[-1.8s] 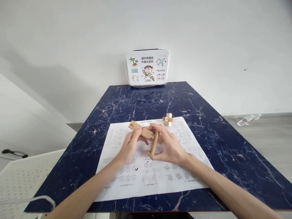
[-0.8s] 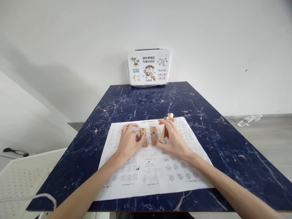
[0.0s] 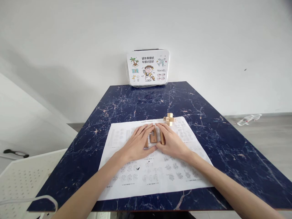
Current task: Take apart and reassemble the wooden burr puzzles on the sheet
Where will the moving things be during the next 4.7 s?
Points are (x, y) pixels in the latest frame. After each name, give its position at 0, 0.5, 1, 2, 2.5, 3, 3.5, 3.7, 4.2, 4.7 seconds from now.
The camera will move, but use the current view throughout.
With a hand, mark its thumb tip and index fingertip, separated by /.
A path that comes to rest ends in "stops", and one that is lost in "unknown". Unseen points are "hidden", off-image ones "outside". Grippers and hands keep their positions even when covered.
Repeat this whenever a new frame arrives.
flat notched wooden puzzle slat: (146, 142) (145, 141) (145, 142) (128, 128) (119, 129) (110, 130) stops
flat notched wooden puzzle slat: (153, 136) (152, 138) (152, 138) (130, 125) (119, 126) (114, 126) (114, 126) (114, 126) (112, 125) (112, 125)
flat slotted wooden puzzle slat: (162, 137) (162, 136) (157, 137) (132, 124) (121, 123) (117, 121) stops
left hand: (157, 148)/(157, 127) (156, 147)/(154, 128) (157, 149)/(154, 128) (137, 128)/(132, 119) (125, 123)/(120, 119) (138, 130)/(139, 127) (141, 133)/(143, 132) (140, 133)/(143, 132) (136, 129)/(132, 121) (135, 129)/(132, 121)
right hand: (160, 142)/(153, 125) (160, 134)/(156, 127) (160, 133)/(155, 130) (159, 136)/(152, 132) (158, 135)/(152, 133) (170, 120)/(171, 115) (170, 120)/(172, 117) stops

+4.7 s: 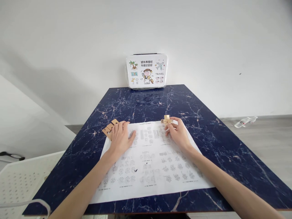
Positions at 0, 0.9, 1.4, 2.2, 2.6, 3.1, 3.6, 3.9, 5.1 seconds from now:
pale wooden cross burr puzzle: (167, 120) (164, 122) (164, 122) (148, 138) (146, 138) (146, 138) (146, 138) (146, 139) (150, 141)
left hand: (134, 131)/(131, 123) (134, 132)/(133, 126) (134, 131)/(133, 126) (152, 151)/(149, 128) (151, 149)/(150, 131) (150, 148)/(147, 131) (151, 147)/(148, 132) (151, 147)/(148, 133) (152, 140)/(152, 132)
right hand: (166, 124)/(169, 120) (165, 121)/(167, 122) (165, 121)/(167, 122) (153, 138)/(153, 137) (152, 141)/(152, 137) (152, 139)/(150, 139) (152, 139)/(151, 139) (151, 140)/(149, 140) (148, 148)/(147, 132)

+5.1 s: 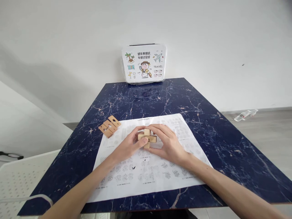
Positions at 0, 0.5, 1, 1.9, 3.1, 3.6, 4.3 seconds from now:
pale wooden cross burr puzzle: (147, 138) (146, 137) (143, 133) (145, 139) (143, 137) (143, 139) (142, 135)
left hand: (149, 137)/(149, 128) (146, 135)/(148, 128) (147, 137)/(145, 125) (149, 150)/(147, 130) (151, 150)/(146, 129) (151, 151)/(143, 131) (147, 143)/(145, 126)
right hand: (146, 145)/(144, 129) (144, 148)/(144, 128) (150, 135)/(148, 133) (146, 142)/(147, 138) (149, 136)/(149, 138) (150, 138)/(149, 140) (149, 141)/(149, 135)

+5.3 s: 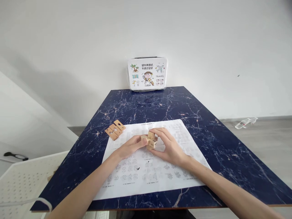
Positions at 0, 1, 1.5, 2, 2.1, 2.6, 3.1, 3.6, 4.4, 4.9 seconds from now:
pale wooden cross burr puzzle: (150, 140) (145, 135) (147, 139) (147, 138) (147, 137) (147, 137) (147, 138) (147, 138) (144, 131) (147, 134)
left hand: (148, 140)/(154, 144) (147, 139)/(148, 129) (153, 145)/(152, 136) (153, 142)/(152, 136) (153, 142)/(152, 136) (153, 142)/(153, 136) (153, 142)/(152, 137) (153, 142)/(153, 136) (149, 134)/(145, 124) (153, 141)/(149, 127)
right hand: (150, 147)/(148, 131) (152, 141)/(153, 127) (153, 142)/(149, 139) (152, 142)/(149, 139) (152, 142)/(149, 138) (152, 142)/(150, 139) (153, 142)/(150, 139) (153, 142)/(150, 140) (153, 137)/(151, 134) (154, 136)/(152, 134)

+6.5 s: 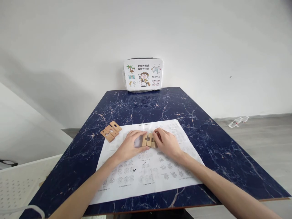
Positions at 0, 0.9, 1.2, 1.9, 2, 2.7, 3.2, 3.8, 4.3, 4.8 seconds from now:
pale wooden cross burr puzzle: (149, 141) (145, 142) (145, 142) (138, 133) (132, 129) (125, 124) (125, 124) (124, 125) stops
left hand: (150, 148)/(148, 133) (151, 151)/(148, 133) (150, 151)/(149, 135) (144, 137)/(139, 125) (139, 133)/(134, 121) (131, 128)/(125, 118) (132, 126)/(126, 118) (138, 128)/(137, 120) (122, 138)/(118, 123) (120, 134)/(111, 120)
right hand: (154, 134)/(154, 136) (154, 135)/(150, 136) (153, 136)/(150, 136) (152, 138)/(150, 135) stops

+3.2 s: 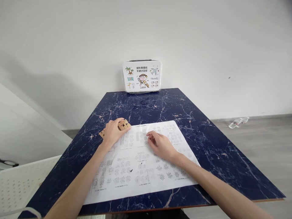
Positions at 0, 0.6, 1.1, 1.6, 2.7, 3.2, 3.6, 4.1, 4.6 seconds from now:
flat notched wooden puzzle slat: (102, 134) (102, 134) (102, 134) (104, 136) (101, 140) (101, 147) (123, 153) (135, 146) (127, 146)
flat notched wooden puzzle slat: (107, 133) (107, 133) (107, 133) (108, 133) (105, 136) (105, 142) (127, 147) (144, 142) (142, 144)
flat slotted wooden puzzle slat: (111, 128) (111, 128) (111, 128) (112, 129) (108, 134) (107, 140) (129, 145) (148, 141) (146, 143)
left hand: (130, 127)/(125, 120) (135, 130)/(135, 122) (120, 140)/(116, 124) (119, 135)/(110, 122) (113, 137)/(102, 129) (115, 143)/(103, 132) (136, 150)/(129, 134) (149, 157)/(144, 131) (139, 153)/(139, 131)
right hand: (150, 140)/(147, 138) (150, 140)/(147, 139) (150, 140)/(147, 140) (150, 141)/(147, 140) (150, 141)/(147, 141) (150, 142)/(147, 141) (150, 142)/(147, 140) (152, 137)/(151, 135) (149, 152)/(146, 133)

